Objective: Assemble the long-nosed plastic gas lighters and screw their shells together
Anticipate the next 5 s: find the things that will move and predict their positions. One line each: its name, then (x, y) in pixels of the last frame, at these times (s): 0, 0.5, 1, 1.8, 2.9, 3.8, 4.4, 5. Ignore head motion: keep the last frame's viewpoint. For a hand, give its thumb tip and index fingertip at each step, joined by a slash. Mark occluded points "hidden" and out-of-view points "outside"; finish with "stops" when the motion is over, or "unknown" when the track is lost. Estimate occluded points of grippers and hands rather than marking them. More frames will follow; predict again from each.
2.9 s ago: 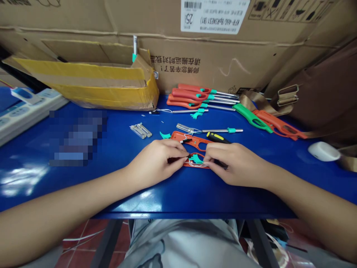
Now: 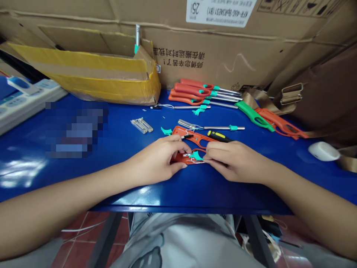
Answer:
left hand: (183, 164)/(191, 156) (182, 163)/(198, 150) (185, 162)/(201, 155) (184, 162)/(201, 154) stops
right hand: (208, 161)/(209, 165) (208, 160)/(209, 166) (210, 162)/(210, 162) (211, 160)/(213, 163) (212, 161)/(213, 165) (217, 178)/(216, 173) (218, 157)/(220, 159) (209, 159)/(210, 161)

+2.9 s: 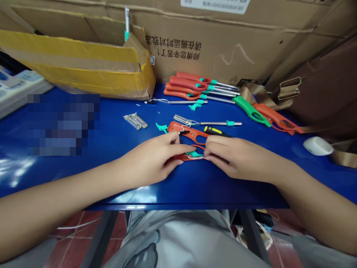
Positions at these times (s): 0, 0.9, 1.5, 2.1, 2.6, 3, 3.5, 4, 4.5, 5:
left hand: (180, 158)/(198, 150) (178, 159)/(197, 151) (178, 158)/(196, 150) (180, 159)/(196, 148) (185, 162)/(197, 152) (189, 160)/(199, 155) (186, 161)/(193, 155) (184, 157)/(197, 154) (180, 157)/(199, 157) (180, 159)/(198, 157)
right hand: (208, 158)/(209, 162) (213, 175)/(212, 169) (214, 153)/(216, 155) (205, 155)/(206, 157) (200, 161)/(205, 161) (201, 155)/(205, 156) (204, 162)/(200, 161) (209, 156)/(207, 157) stops

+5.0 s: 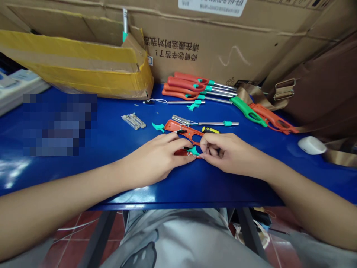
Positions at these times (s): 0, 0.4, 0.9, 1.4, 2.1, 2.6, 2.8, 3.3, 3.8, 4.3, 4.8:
orange lighter shell half with green trigger and metal nozzle: (190, 153) (190, 153) (190, 151) (185, 150) (186, 147) (185, 147) (184, 148) (189, 150) stops
small clear plastic gas tank: (131, 122) (131, 122) (131, 122) (131, 122) (137, 122) (141, 119) (148, 115) (180, 145) (184, 151) (185, 158) (186, 160)
left hand: (178, 159)/(196, 157) (180, 157)/(194, 158) (180, 157)/(192, 158) (174, 137)/(181, 132) (128, 124)/(138, 120) (136, 119)/(138, 119) (150, 119)/(151, 117) (190, 144)/(183, 143) (189, 153)/(188, 161) (190, 158)/(188, 168) (190, 161)/(183, 174)
right hand: (204, 155)/(207, 157) (205, 155)/(207, 156) (202, 154)/(207, 154) (203, 153)/(202, 151) (204, 150)/(203, 152) (203, 149)/(203, 151) (203, 151)/(203, 152) (199, 156)/(202, 152) (198, 155)/(197, 156) (199, 157)/(199, 161) (201, 161)/(200, 164)

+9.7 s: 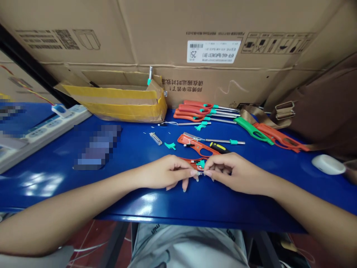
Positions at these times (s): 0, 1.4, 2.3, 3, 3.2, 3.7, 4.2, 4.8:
left hand: (200, 172)/(196, 185) (202, 172)/(200, 183) (200, 169)/(199, 182) (202, 169)/(196, 184) (203, 165)/(189, 183) (200, 165)/(197, 177) (202, 166)/(198, 176) (202, 164)/(196, 173)
right hand: (205, 173)/(206, 177) (205, 172)/(205, 177) (208, 172)/(203, 174) (206, 173)/(201, 178) (205, 177)/(201, 179) (211, 170)/(206, 171) (208, 169)/(203, 172) (206, 167)/(201, 170)

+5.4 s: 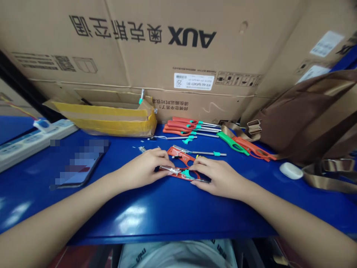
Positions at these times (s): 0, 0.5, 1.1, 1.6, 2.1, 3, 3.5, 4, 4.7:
orange lighter shell half with green trigger and metal nozzle: (184, 174) (183, 174) (183, 175) (183, 175) (183, 175) (185, 178) (185, 181) stops
orange lighter shell cover half: (183, 156) (183, 156) (183, 156) (183, 156) (183, 156) (194, 150) (185, 168) (185, 179) (184, 178)
small clear plastic gas tank: (170, 170) (170, 173) (170, 176) (171, 176) (171, 176) (172, 181) (172, 181) hidden hidden
left hand: (172, 172)/(176, 172) (170, 174)/(174, 173) (174, 178)/(174, 175) (168, 174)/(169, 174) (168, 175)/(169, 175) (171, 166)/(177, 164) (175, 178)/(179, 168) (170, 186)/(175, 177) (170, 189)/(175, 176)
right hand: (194, 182)/(189, 173) (198, 180)/(197, 179) (201, 181)/(199, 177) (204, 178)/(207, 179) (203, 177)/(207, 180) (209, 150)/(209, 153) (198, 158)/(203, 162) (199, 185)/(192, 175) (198, 186)/(198, 176)

